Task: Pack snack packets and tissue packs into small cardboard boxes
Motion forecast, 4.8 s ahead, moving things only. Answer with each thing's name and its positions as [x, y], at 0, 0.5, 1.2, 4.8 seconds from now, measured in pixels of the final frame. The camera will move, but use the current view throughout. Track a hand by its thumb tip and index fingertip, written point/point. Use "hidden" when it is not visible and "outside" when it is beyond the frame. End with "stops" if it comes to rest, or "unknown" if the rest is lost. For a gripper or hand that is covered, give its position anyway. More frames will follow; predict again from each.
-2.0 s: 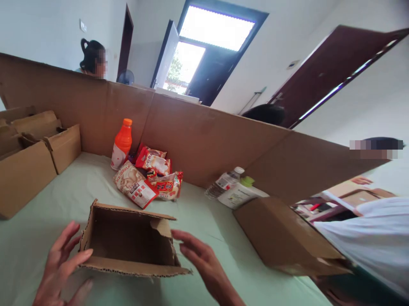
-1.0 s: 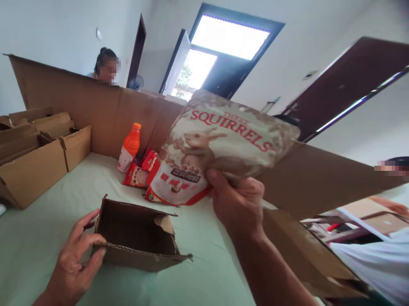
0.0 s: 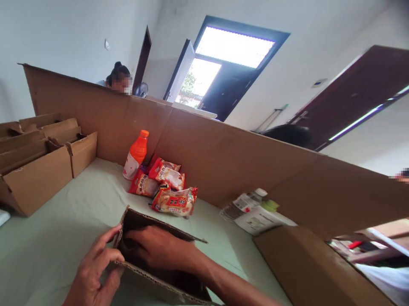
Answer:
small cardboard box with torn flap: [160, 259] [171, 268] [176, 262] outside
plain brown cardboard box: [35, 177] [35, 177] [35, 177] [151, 251]
left hand: [115, 262]/[121, 264] [117, 260]/[123, 260] [127, 241]/[132, 223] [110, 278]/[105, 212]
right hand: [137, 251]/[128, 252] [142, 261]/[128, 253] [196, 242]/[180, 235] [195, 220]/[190, 210]

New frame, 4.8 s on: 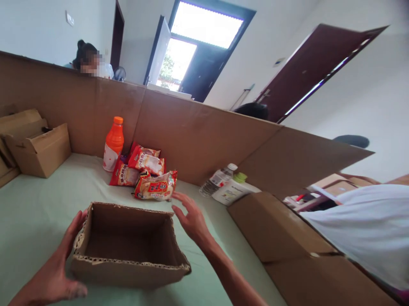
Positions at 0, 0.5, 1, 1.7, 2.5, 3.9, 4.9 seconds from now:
plain brown cardboard box: [128, 247] [126, 242] [113, 258] [86, 286] [79, 268] [140, 255] [142, 244]
clear and red rice cracker packet: [155, 186] [152, 191] [224, 150] [121, 237] [117, 250] [133, 244] hidden
left hand: [81, 287]/[76, 215] [93, 277]/[84, 213] [91, 281]/[87, 213] [86, 294]/[87, 217] [92, 293]/[91, 220] [94, 264]/[92, 228] [92, 245]/[108, 228]
right hand: [174, 205]/[169, 196] [163, 189]/[161, 192] [243, 172]/[246, 180] [152, 248]/[149, 260] [150, 243]/[138, 233] [172, 272]/[173, 236] [158, 290]/[144, 231]

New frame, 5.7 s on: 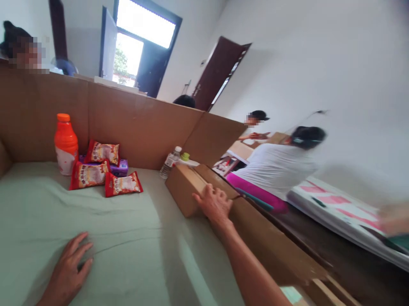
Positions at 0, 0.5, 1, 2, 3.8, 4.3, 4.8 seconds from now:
plain brown cardboard box: [189, 189] [193, 199] stops
small cardboard box with barcode: outside outside outside outside hidden [66, 268] [61, 277]
red snack packet with white label: [123, 184] [123, 184] [115, 207] [119, 204] [141, 229] [145, 238] [171, 175]
left hand: [89, 256]/[94, 247] [90, 278]/[98, 262] [85, 273]/[93, 251] outside unknown
right hand: [198, 194]/[211, 187] [126, 197]/[123, 184] [116, 205]/[119, 195] [125, 210]/[129, 200] [130, 242]/[125, 233] [143, 231]/[135, 230] [150, 203]/[153, 198]

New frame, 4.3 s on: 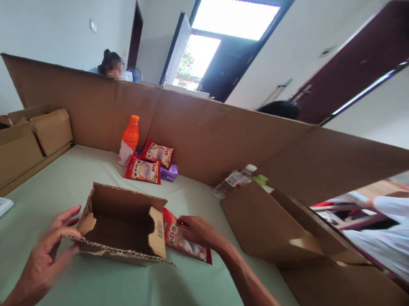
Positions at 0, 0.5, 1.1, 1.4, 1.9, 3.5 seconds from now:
small cardboard box with barcode: [123, 225] [119, 227] [127, 238] [128, 234] [135, 231] [143, 231]
red snack packet with white label: [187, 238] [249, 179] [116, 229] [115, 223] [131, 232] hidden
left hand: [74, 240]/[78, 239] [75, 242]/[82, 245] [81, 247]/[88, 249] [84, 247]/[92, 246] [88, 242]/[97, 242] [108, 222]/[113, 210]
right hand: [186, 231]/[176, 227] [213, 200]/[215, 198] [135, 235]/[134, 238] [131, 232]/[129, 235] [160, 233]/[152, 232] [171, 228]/[158, 221]

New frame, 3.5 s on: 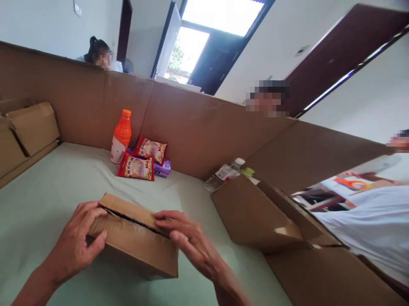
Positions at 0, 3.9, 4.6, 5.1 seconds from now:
small cardboard box with barcode: [137, 236] [244, 212] stops
taped cardboard box: [8, 146] hidden [114, 233] [111, 237]
red and orange snack packet: [136, 167] [136, 167] [165, 144] [131, 203]
right hand: [167, 232]/[153, 223] [151, 176]/[146, 172] [164, 158]/[169, 150] [133, 214]/[129, 208]

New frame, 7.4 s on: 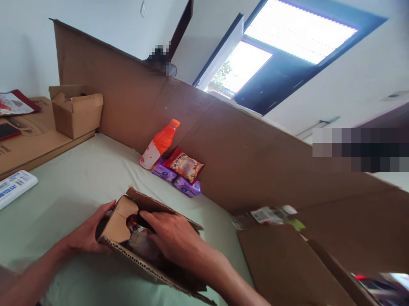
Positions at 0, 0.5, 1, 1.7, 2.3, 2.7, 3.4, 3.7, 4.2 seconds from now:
taped cardboard box: [152, 245] [151, 239] [169, 248] [164, 241] [171, 233] [257, 236] [261, 240] [261, 240] hidden
red and orange snack packet: [142, 241] [155, 240] [155, 240] hidden hidden hidden hidden hidden hidden
left hand: [111, 253]/[115, 202] [113, 247]/[116, 201] [120, 238]/[123, 208] [120, 229]/[133, 221] [122, 227]/[125, 202] [117, 228]/[120, 214] [115, 236]/[122, 223] [110, 203]/[114, 189] [83, 105]/[77, 97]
right hand: [152, 232]/[139, 224] [216, 263]/[199, 250] [183, 288]/[187, 249] [172, 293]/[172, 241] [181, 276]/[173, 229] [252, 242]/[262, 233] [249, 237]/[264, 227] [152, 232]/[151, 220] unknown

